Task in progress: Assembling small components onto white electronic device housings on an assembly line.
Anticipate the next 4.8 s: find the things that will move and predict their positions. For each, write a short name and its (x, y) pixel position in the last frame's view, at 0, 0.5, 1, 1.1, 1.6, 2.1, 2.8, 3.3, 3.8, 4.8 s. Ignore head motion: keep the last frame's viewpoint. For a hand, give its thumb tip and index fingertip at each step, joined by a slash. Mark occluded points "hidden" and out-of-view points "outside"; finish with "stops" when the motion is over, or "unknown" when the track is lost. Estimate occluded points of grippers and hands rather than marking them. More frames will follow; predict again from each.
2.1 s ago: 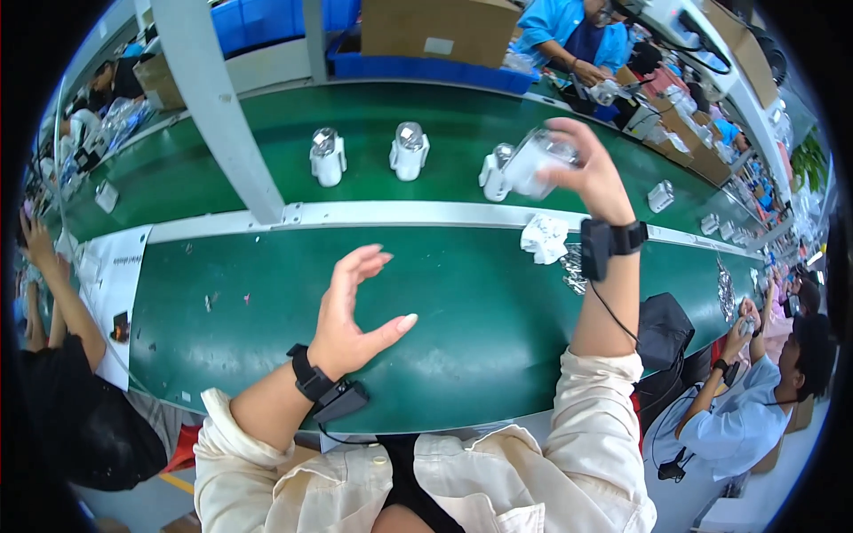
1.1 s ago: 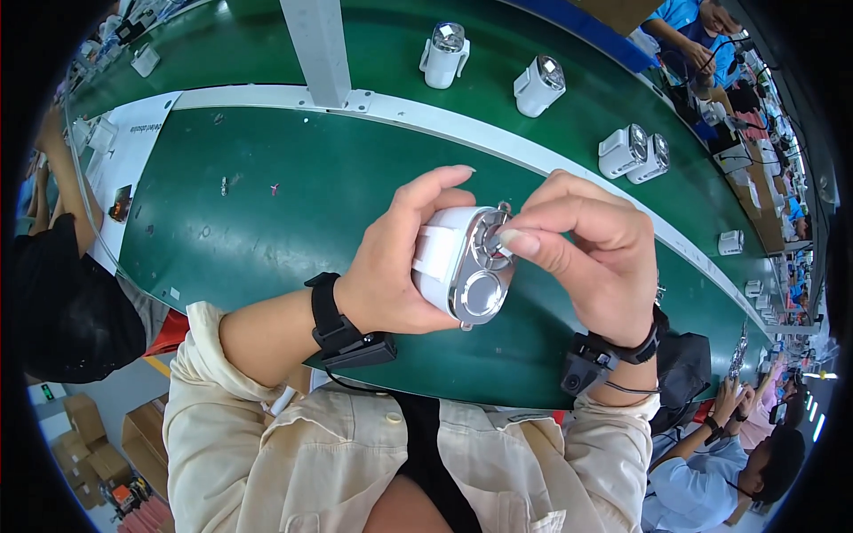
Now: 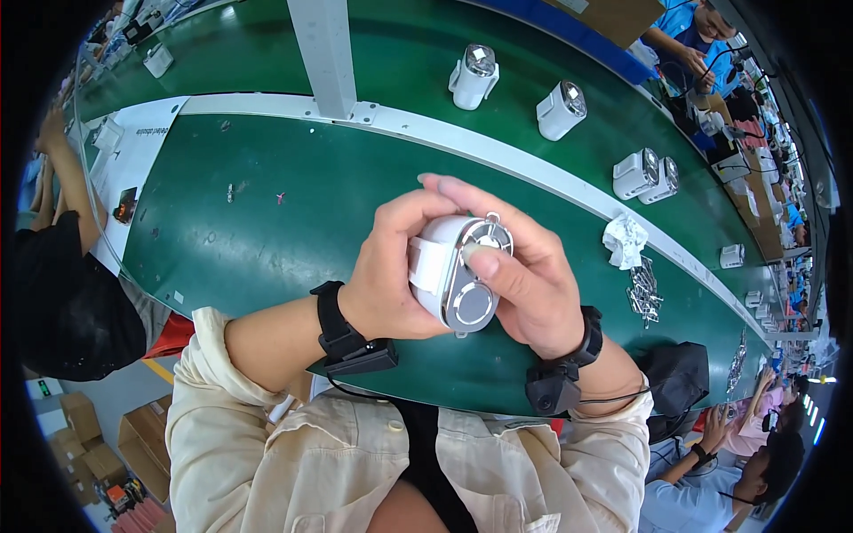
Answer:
white device housing with chrome top: (461, 272) (457, 271) (559, 133) (554, 123) (653, 178) stops
white device housing with chrome top: (561, 109) (561, 109) (561, 109) (561, 109) (602, 127) (638, 147) (444, 282) (464, 283) (447, 260) (450, 250)
left hand: (485, 302)/(453, 206) (485, 290)/(450, 215) (485, 264)/(439, 175) (487, 261)/(443, 175) (487, 257)/(445, 178) (480, 266)/(442, 166) (487, 319)/(474, 189) (482, 304)/(468, 210) (479, 279)/(438, 194) (477, 279)/(428, 185)
right hand: (481, 255)/(445, 189) (487, 239)/(441, 191) (567, 106)/(558, 110) (557, 95)/(557, 100) (608, 106)/(637, 98) (640, 138)/(655, 105) (512, 286)/(516, 250) (517, 270)/(521, 257) (499, 251)/(498, 228) (486, 218)/(472, 166)

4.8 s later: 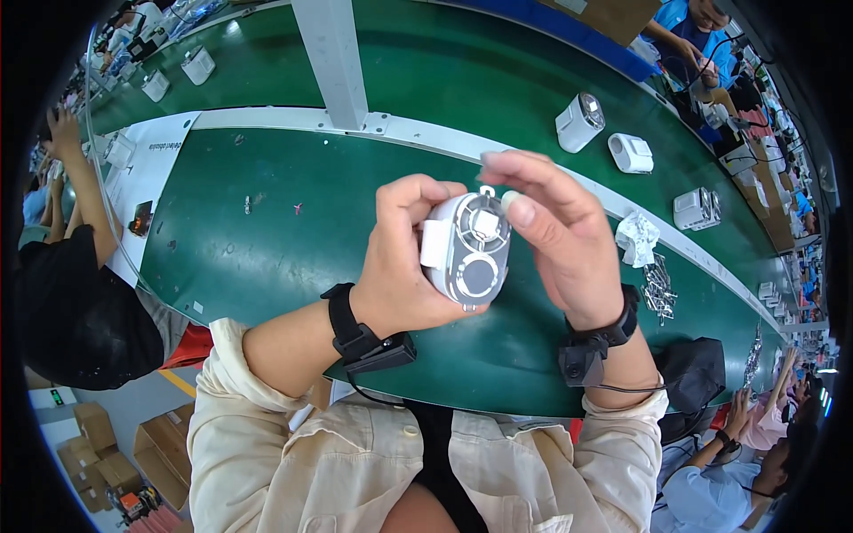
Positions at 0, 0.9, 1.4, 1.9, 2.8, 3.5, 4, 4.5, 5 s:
white device housing with chrome top: (465, 248) (472, 274) (466, 267) (468, 263) (528, 105) (557, 114) stops
white device housing with chrome top: (580, 121) (580, 121) (580, 121) (580, 121) (580, 121) (560, 227) (475, 264) (480, 260) (470, 256)
left hand: (492, 281)/(441, 188) (500, 283)/(448, 230) (500, 281)/(452, 225) (495, 287)/(447, 218) (490, 241)/(428, 148) (496, 286)/(475, 165) (497, 300)/(482, 184) (503, 288)/(480, 200) (495, 281)/(457, 196)
right hand: (499, 218)/(482, 168) (490, 250)/(442, 214) (497, 231)/(439, 192) (483, 244)/(440, 191) (543, 72)/(534, 75) (571, 241)/(562, 138) (514, 278)/(526, 229) (525, 248)/(530, 225) (513, 258)/(508, 203)

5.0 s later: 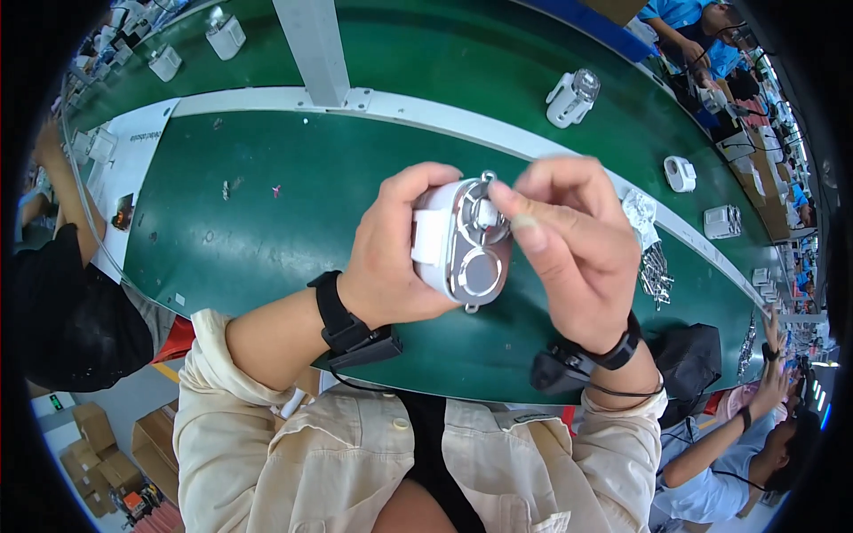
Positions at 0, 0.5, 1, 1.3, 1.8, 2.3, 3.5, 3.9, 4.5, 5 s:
white device housing with chrome top: (461, 241) (473, 257) (473, 255) (470, 247) (460, 238) (463, 235) (461, 258) (457, 275) (459, 271) (456, 256)
left hand: (490, 265)/(448, 174) (496, 283)/(468, 190) (495, 280)/(468, 192) (492, 274)/(464, 181) (492, 260)/(453, 171) (486, 256)/(459, 175) (485, 281)/(461, 190) (481, 287)/(467, 202) (475, 292)/(465, 199) (483, 283)/(459, 186)
right hand: (510, 243)/(504, 181) (506, 220)/(457, 168) (505, 215)/(452, 174) (512, 204)/(458, 170) (507, 229)/(508, 196) (510, 235)/(508, 204) (507, 231)/(444, 168) (517, 251)/(438, 174) (494, 268)/(448, 182) (502, 250)/(448, 174)

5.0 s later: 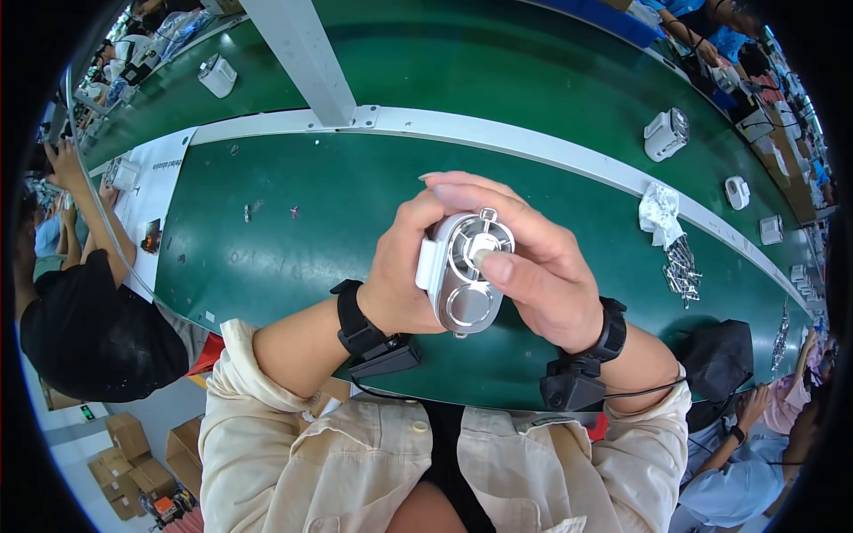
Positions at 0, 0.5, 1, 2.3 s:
white device housing with chrome top: (464, 269) (468, 265) (468, 263) (478, 211)
left hand: (493, 294)/(456, 200) (494, 286)/(467, 199) (489, 277)/(463, 198) (496, 260)/(460, 165)
right hand: (496, 264)/(441, 190) (511, 233)/(441, 183) (529, 202)/(444, 175) (450, 260)/(462, 159)

